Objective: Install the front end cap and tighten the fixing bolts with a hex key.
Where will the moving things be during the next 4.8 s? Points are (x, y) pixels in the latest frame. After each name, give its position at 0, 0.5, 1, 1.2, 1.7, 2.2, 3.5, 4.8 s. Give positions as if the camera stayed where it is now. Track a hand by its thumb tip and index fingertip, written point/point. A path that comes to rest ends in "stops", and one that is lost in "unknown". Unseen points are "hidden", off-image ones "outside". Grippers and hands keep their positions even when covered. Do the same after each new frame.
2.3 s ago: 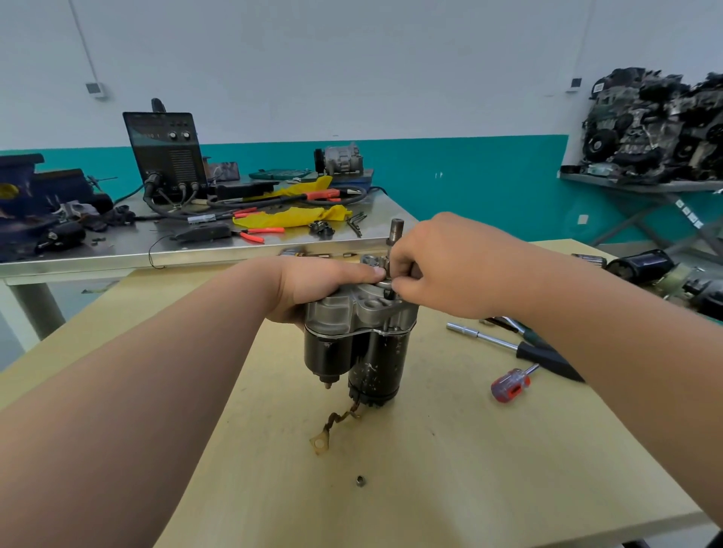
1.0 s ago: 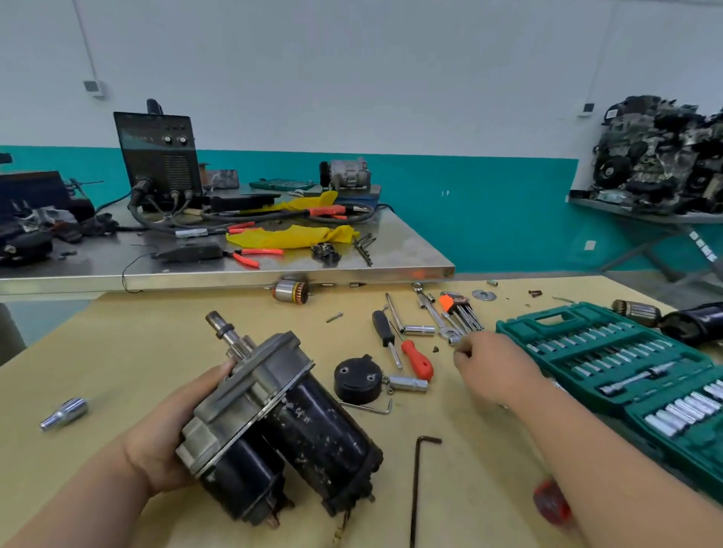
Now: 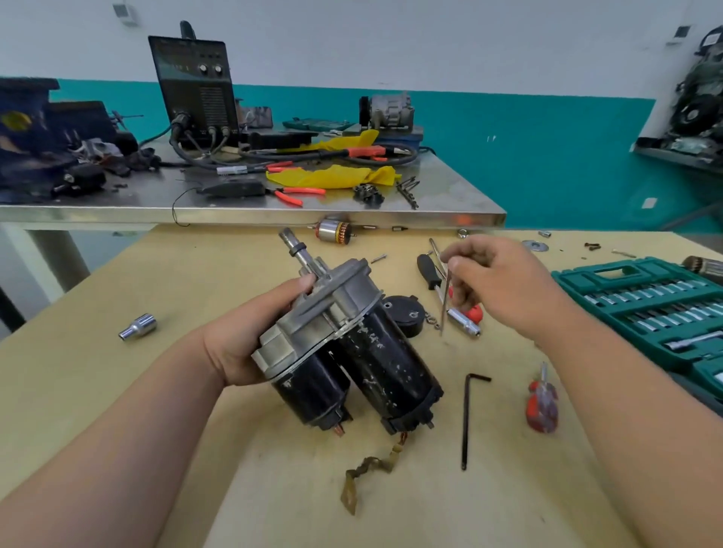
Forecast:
starter motor with silver end cap: (345, 348) (396, 337) (409, 345) (415, 349) (416, 353) (425, 353) (446, 340) (464, 331)
silver hex key: (445, 296) (508, 194) (468, 221) (477, 230) (455, 251) (472, 255) (499, 235) (528, 215)
left hand: (322, 292)/(356, 313) (409, 273)/(408, 317) (437, 287)/(411, 328) (447, 297)/(411, 336) (459, 303)/(415, 340) (475, 305)/(425, 338) (490, 285)/(441, 326) (538, 269)/(462, 320)
right hand: (453, 261)/(441, 263) (532, 135)/(528, 125) (491, 140)/(496, 133) (488, 151)/(493, 148) (434, 178)/(443, 194) (460, 230)/(462, 168) (481, 179)/(488, 168) (516, 229)/(508, 214)

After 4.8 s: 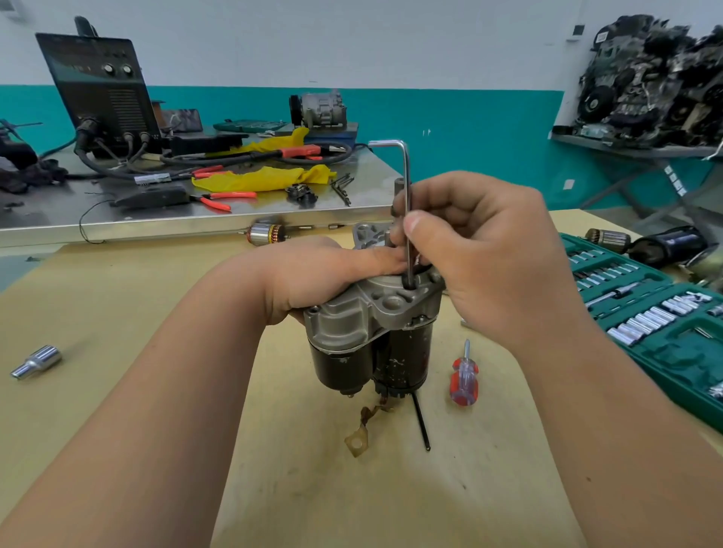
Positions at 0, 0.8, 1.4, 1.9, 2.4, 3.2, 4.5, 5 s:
starter motor with silver end cap: (374, 321) (378, 321) (377, 322) (377, 318) (380, 320) (380, 320) (333, 311) (323, 330)
silver hex key: (407, 203) (410, 201) (419, 200) (427, 202) (423, 202) (415, 203) (404, 264) (332, 253)
left hand: (429, 254)/(375, 310) (423, 257)/(374, 310) (420, 262)/(369, 312) (426, 260)/(372, 311) (426, 256)/(369, 309) (415, 258)/(375, 308) (323, 248)/(343, 277) (309, 265)/(342, 289)
right hand: (400, 217)/(386, 204) (398, 223)/(390, 189) (391, 234)/(404, 187) (408, 233)/(395, 209) (411, 229)/(394, 202) (397, 227)/(387, 218) (408, 270)/(398, 278) (303, 309)/(313, 238)

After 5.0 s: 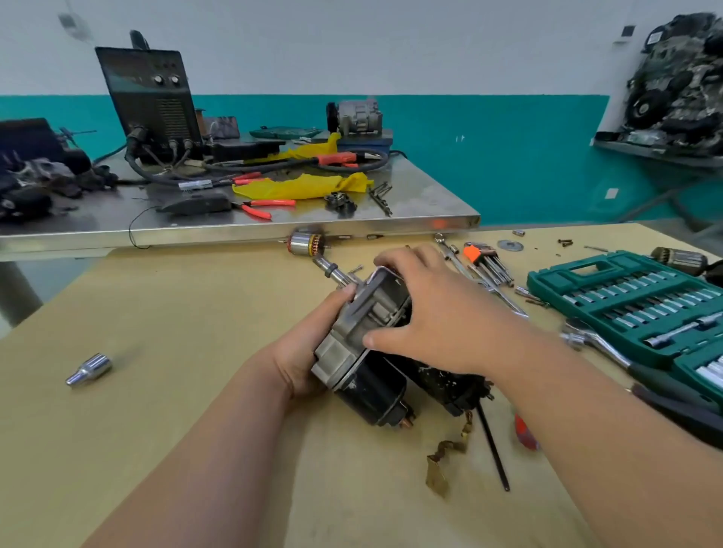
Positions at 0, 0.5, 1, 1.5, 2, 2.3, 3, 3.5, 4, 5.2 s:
starter motor with silver end cap: (378, 356) (380, 353) (377, 359) (381, 357) (397, 357) (397, 353) (392, 356) (399, 352) (340, 355) (319, 344)
silver hex key: (390, 273) (391, 276) (377, 291) (363, 302) (306, 285) (304, 292) (305, 291) (287, 242) (424, 243) (337, 265)
left hand: (366, 285)/(398, 312) (365, 287)/(393, 317) (361, 285)/(388, 316) (358, 282)/(390, 316) (368, 293)/(390, 329) (369, 293)/(393, 326) (363, 289)/(391, 335) (343, 278)/(386, 334) (319, 281)/(349, 308) (374, 277)/(314, 314)
right hand: (358, 333)/(368, 256) (375, 295)/(369, 252) (369, 304)/(371, 254) (356, 324)/(342, 266) (328, 301)/(358, 277) (329, 299)/(350, 276) (342, 291)/(362, 278) (313, 263)/(345, 269) (426, 258)/(426, 263) (354, 273)/(340, 282)

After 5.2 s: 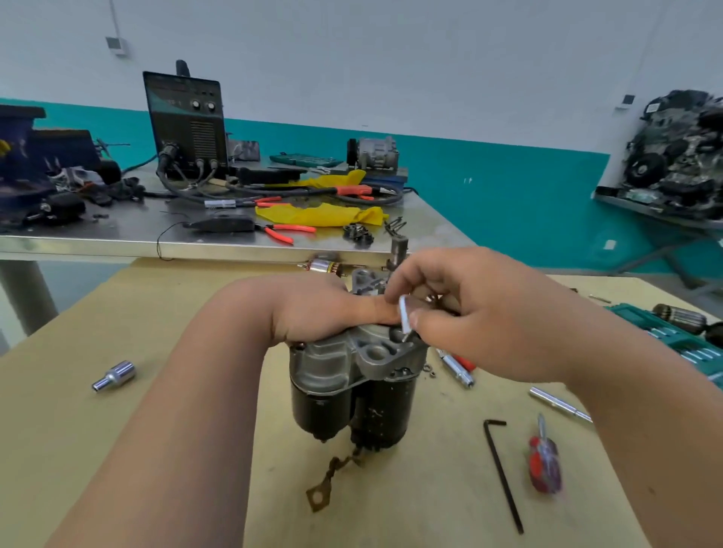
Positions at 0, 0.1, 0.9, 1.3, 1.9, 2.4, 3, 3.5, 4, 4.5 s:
starter motor with silver end cap: (357, 371) (357, 371) (360, 375) (358, 373) (369, 370) stops
black hex key: (499, 469) (499, 469) (499, 469) (499, 469) (499, 469) (499, 469) (487, 278) (446, 263) (439, 266) (429, 262)
silver hex key: (407, 305) (423, 290) (438, 354) (442, 360) (453, 359) (495, 385) (535, 410) stops
left hand: (416, 314)/(349, 341) (418, 312)/(345, 338) (418, 325)/(364, 345) (440, 313)/(378, 340) (435, 309)/(392, 345) (434, 307)/(384, 344) (437, 306)/(387, 343) (433, 306)/(387, 337) (446, 308)/(389, 337) (436, 313)/(392, 337)
right hand: (397, 308)/(388, 316) (393, 305)/(396, 300) (400, 327)/(398, 321) (414, 339)/(385, 335) (437, 346)/(396, 315) (471, 418)/(516, 436) (473, 246)/(461, 222) (438, 240)/(435, 222) (411, 249)/(416, 248) (408, 257)/(399, 257)

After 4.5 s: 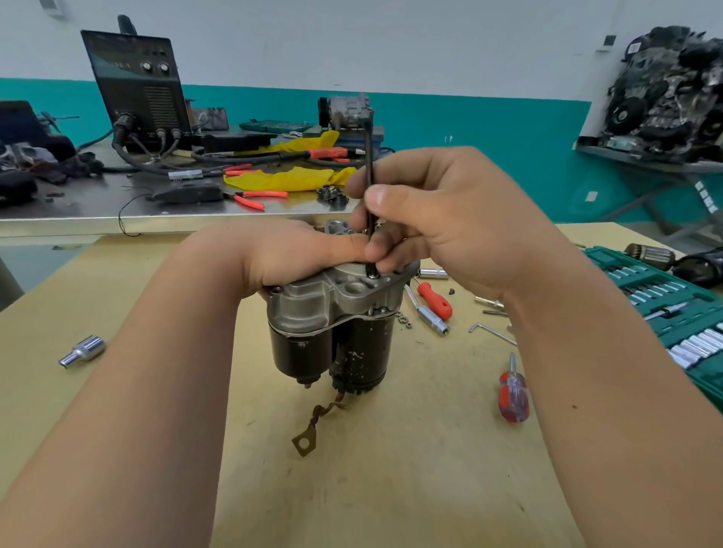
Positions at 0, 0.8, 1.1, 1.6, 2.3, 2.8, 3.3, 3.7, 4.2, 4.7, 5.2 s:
black hex key: (369, 190) (374, 197) (387, 201) (382, 200) (388, 210) (375, 205) (381, 206) (379, 211) (392, 231) (376, 266) (382, 259)
left hand: (394, 253)/(359, 287) (401, 266)/(357, 288) (391, 248)/(361, 295) (391, 249)/(361, 288) (387, 247)/(364, 286) (397, 252)/(364, 283) (387, 249)/(364, 284) (403, 261)/(364, 286) (390, 249)/(354, 290) (389, 229)/(355, 284) (400, 208)/(365, 259)
right hand: (361, 197)/(350, 196) (348, 197)/(355, 202) (358, 199)/(393, 215) (358, 199)/(386, 206) (355, 188)/(371, 193) (349, 195)/(369, 190) (361, 202)/(372, 201) (359, 186)/(378, 206) (402, 237)/(370, 233) (386, 260)/(361, 262) (384, 247)/(360, 259)

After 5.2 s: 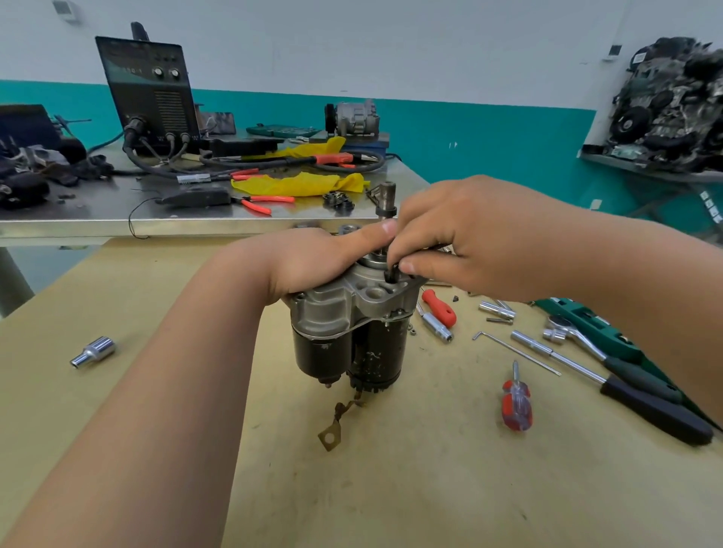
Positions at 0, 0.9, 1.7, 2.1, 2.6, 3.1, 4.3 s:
starter motor with silver end cap: (354, 316) (371, 314) stops
black hex key: (392, 269) (420, 262) (419, 266) (418, 263) (485, 239) (448, 193) (430, 202)
left hand: (408, 219)/(372, 267) (414, 196)/(371, 247) (417, 195)/(383, 250) (413, 193)/(374, 244) (417, 193)/(364, 243) (416, 195)/(366, 243) (412, 197)/(365, 248)
right hand: (393, 256)/(368, 267) (414, 246)/(420, 265) (401, 243)/(411, 264) (415, 240)/(396, 263) (433, 180)/(426, 191) (456, 133)/(451, 124) (423, 152)/(420, 151)

